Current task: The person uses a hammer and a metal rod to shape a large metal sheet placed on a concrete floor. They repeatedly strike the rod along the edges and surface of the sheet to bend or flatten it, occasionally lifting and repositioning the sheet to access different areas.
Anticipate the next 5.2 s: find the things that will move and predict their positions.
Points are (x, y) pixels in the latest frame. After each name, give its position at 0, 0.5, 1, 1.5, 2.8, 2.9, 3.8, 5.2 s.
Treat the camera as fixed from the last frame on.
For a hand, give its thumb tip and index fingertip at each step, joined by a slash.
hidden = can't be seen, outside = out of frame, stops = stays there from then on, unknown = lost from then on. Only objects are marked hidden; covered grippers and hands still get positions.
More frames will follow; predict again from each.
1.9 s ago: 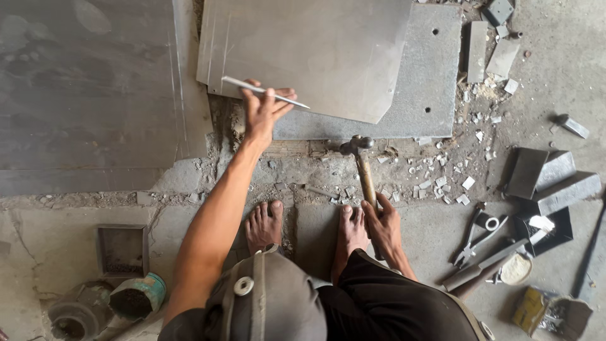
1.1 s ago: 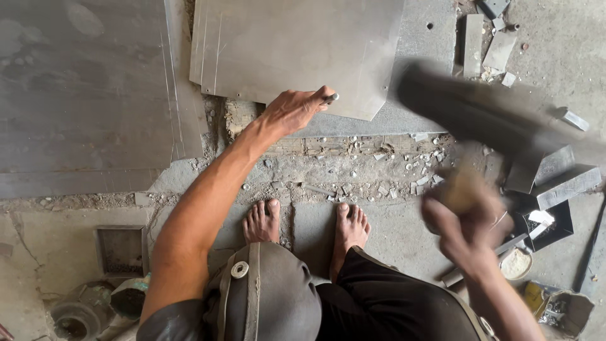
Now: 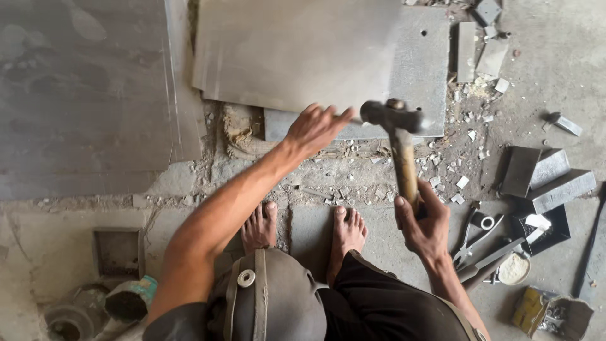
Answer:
ball-peen hammer with wooden handle: (403, 156) (348, 130) (362, 157) (359, 168) (367, 175) (371, 175) (418, 147) (344, 132)
thin pointed metal rod: (348, 119) (299, 84) (243, 106) (203, 100) (268, 96) (266, 96) (319, 105) (301, 89)
light grey notched metal sheet: (295, 49) (295, 49) (300, 47) (265, 47) (251, 47) (250, 48) (259, 42) (259, 42)
left hand: (336, 116)/(346, 111) (305, 79)/(301, 74) (257, 112)/(253, 110) (220, 85)/(216, 98) (268, 90)/(260, 83) (268, 91)/(260, 85) (315, 104)/(320, 103) (307, 87)/(306, 87)
right hand: (399, 198)/(407, 179) (350, 156)/(359, 144) (359, 186)/(367, 189) (361, 196)/(368, 189) (366, 201)/(373, 192) (370, 204)/(377, 193) (395, 184)/(403, 171) (351, 161)/(357, 156)

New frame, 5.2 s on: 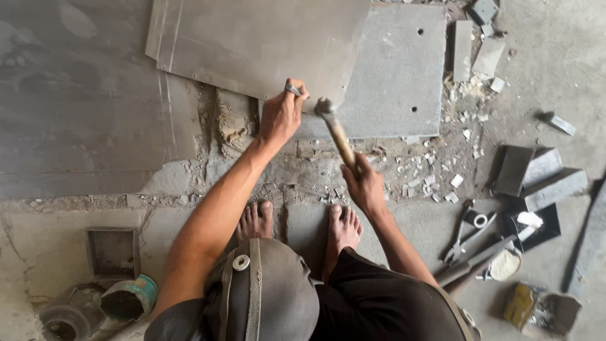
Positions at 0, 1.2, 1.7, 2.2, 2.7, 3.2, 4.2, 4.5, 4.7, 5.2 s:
ball-peen hammer with wooden handle: (339, 135) (374, 229) (148, 203) hidden hidden hidden hidden hidden hidden hidden
thin pointed metal rod: (295, 92) (225, 134) (164, 218) outside outside (134, 200) (177, 236) (216, 226) (213, 218) (212, 141)
light grey notched metal sheet: (258, 45) (294, 11) (192, 20) outside outside outside outside outside hidden hidden
dark grey notched metal sheet: (80, 87) (80, 87) (80, 87) (80, 87) (80, 87) (80, 87) (30, 154) (67, 120) (150, 71) (297, 24)
left hand: (302, 91)/(300, 90) (238, 112)/(238, 124) (168, 205)/(180, 220) outside outside (137, 195)/(141, 190) (190, 229)/(192, 232) (222, 214)/(225, 222) (223, 212)/(227, 218) (229, 142)/(228, 142)
right hand: (346, 164)/(352, 159) (383, 121)/(400, 110) (295, 141)/(294, 134) outside (126, 184)/(116, 179) (302, 175)/(298, 168) (211, 98)/(210, 106) (246, 81)/(261, 97) (307, 114)/(315, 125) (361, 153)/(353, 147)

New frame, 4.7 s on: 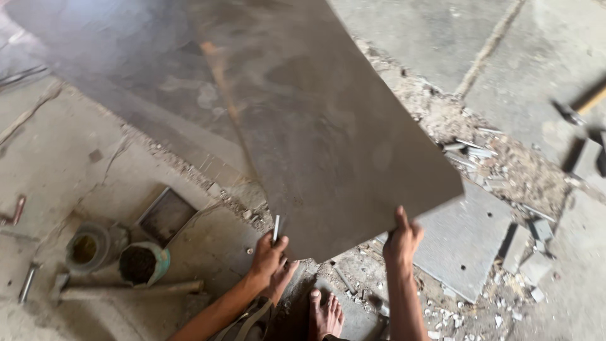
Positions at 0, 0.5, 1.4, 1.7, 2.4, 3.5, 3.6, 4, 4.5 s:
ball-peen hammer with wooden handle: hidden hidden hidden (383, 339) outside outside stops
thin pointed metal rod: (276, 235) (311, 182) (345, 244) hidden hidden hidden hidden hidden hidden
dark grey notched metal sheet: (327, 123) (447, 162) (501, 193) stops
left hand: (286, 236)/(284, 242) (324, 191)/(322, 191) (343, 246)/(353, 242) (339, 240)/(352, 240) (332, 233)/(345, 231) (356, 291)/(362, 288) (353, 299)/(357, 298) (337, 299)/(337, 300) (384, 303)/(388, 302)
right hand: (399, 209)/(400, 219) (413, 264)/(407, 256) outside outside outside outside outside outside outside

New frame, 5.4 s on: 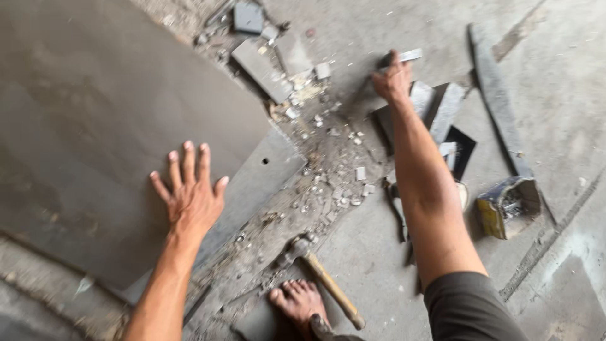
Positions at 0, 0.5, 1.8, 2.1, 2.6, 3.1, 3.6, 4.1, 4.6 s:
ball-peen hammer with wooden handle: (324, 278) (324, 278) (293, 258) (361, 314) (265, 245) (272, 247) (233, 248) (213, 253) (170, 265)
dark grey notched metal sheet: (114, 137) (114, 137) (114, 137) (114, 137) (114, 137) (114, 137) (113, 222) (116, 218) (119, 215)
short square steel punch: (403, 58) (314, 217) (147, 236) (161, 234) (120, 253) (247, 293) stops
left hand: (226, 182)/(204, 149) (280, 219)/(270, 188) (165, 233)/(164, 224) (173, 234)/(169, 225) (140, 255)/(145, 245) (177, 253)/(154, 239) (115, 271)/(65, 279) (104, 269)/(69, 286) (102, 269)/(71, 281)
right hand: (381, 77)/(395, 56) (313, 203)/(315, 200) (306, 301)/(307, 270) (345, 331)/(336, 302) (294, 279)/(291, 258) (290, 278)/(289, 254) (258, 272)/(250, 239) (245, 275)/(233, 245) (206, 278)/(187, 255)

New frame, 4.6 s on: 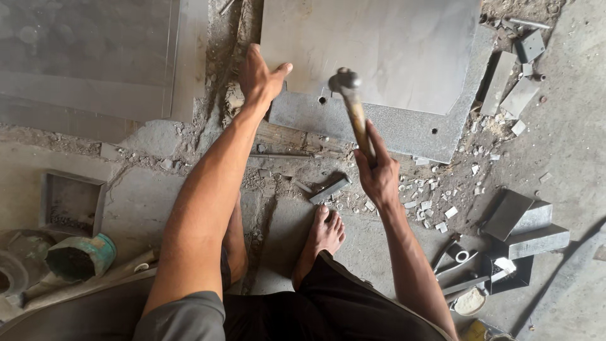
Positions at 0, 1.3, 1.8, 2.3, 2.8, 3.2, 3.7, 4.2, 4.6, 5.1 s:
ball-peen hammer with wooden handle: (356, 116) (328, 136) (390, 180) (390, 178) (389, 179) (392, 180) (568, 239) (514, 198) (408, 163) (373, 157)
thin pointed metal rod: (277, 156) (277, 156) (277, 156) (280, 151) (280, 89) (274, 90) (340, 87) (340, 98) (303, 101) (274, 73)
dark grey notched metal sheet: (369, 52) (380, 55) (406, 66) stops
left hand: (290, 67)/(260, 50) (274, 63)/(268, 65) (293, 76)/(279, 81) (299, 146)/(289, 141) (276, 83)/(267, 75) (266, 85)/(258, 81) (343, 95)/(344, 93) (345, 104)/(357, 85) (318, 102)/(324, 100) (290, 77)/(293, 75)
right hand: (358, 150)/(371, 123) (335, 166)/(344, 139) (378, 203)/(401, 183) (378, 202)/(400, 181) (379, 203)/(401, 181) (382, 204)/(403, 181) (462, 251)/(462, 241) (439, 225)/(455, 209) (406, 210)/(428, 174) (375, 194)/(394, 161)

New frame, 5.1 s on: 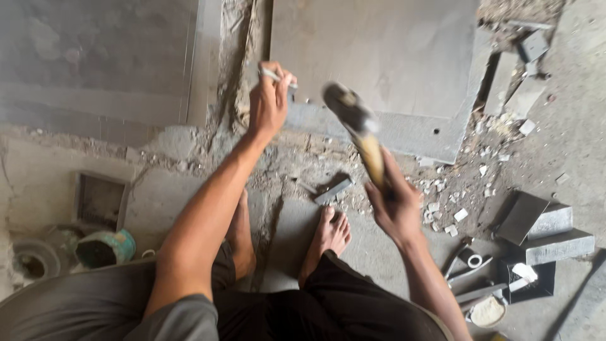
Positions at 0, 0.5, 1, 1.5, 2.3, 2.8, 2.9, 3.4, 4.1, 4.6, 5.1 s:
ball-peen hammer with wooden handle: (365, 147) (330, 125) (344, 147) (349, 160) (368, 172) (443, 176) (558, 224) (497, 177) (404, 154) (335, 131) (318, 124)
thin pointed metal rod: (276, 77) (270, 72) (247, 84) (229, 86) (280, 82) (304, 82) (333, 83) (335, 92) (328, 108) (271, 79) (269, 77)
dark grey notched metal sheet: (372, 55) (372, 55) (372, 55) (349, 47) (345, 51) (337, 52) stops
left hand: (286, 76)/(289, 73) (279, 69)/(276, 71) (260, 80)/(254, 75) (244, 69)/(244, 76) (277, 77)/(265, 63) (307, 79)/(304, 68) (325, 85)/(331, 81) (327, 93)/(337, 92) (326, 102)/(330, 104) (277, 75)/(272, 74) (272, 76)/(267, 70)
right hand: (368, 182)/(385, 149) (339, 156)/(348, 127) (346, 176)/(358, 150) (350, 191)/(365, 166) (364, 204)/(380, 178) (420, 223)/(440, 194) (458, 237)/(461, 222) (420, 199)/(448, 169) (394, 196)/(419, 163) (342, 162)/(352, 133) (330, 154)/(339, 128)

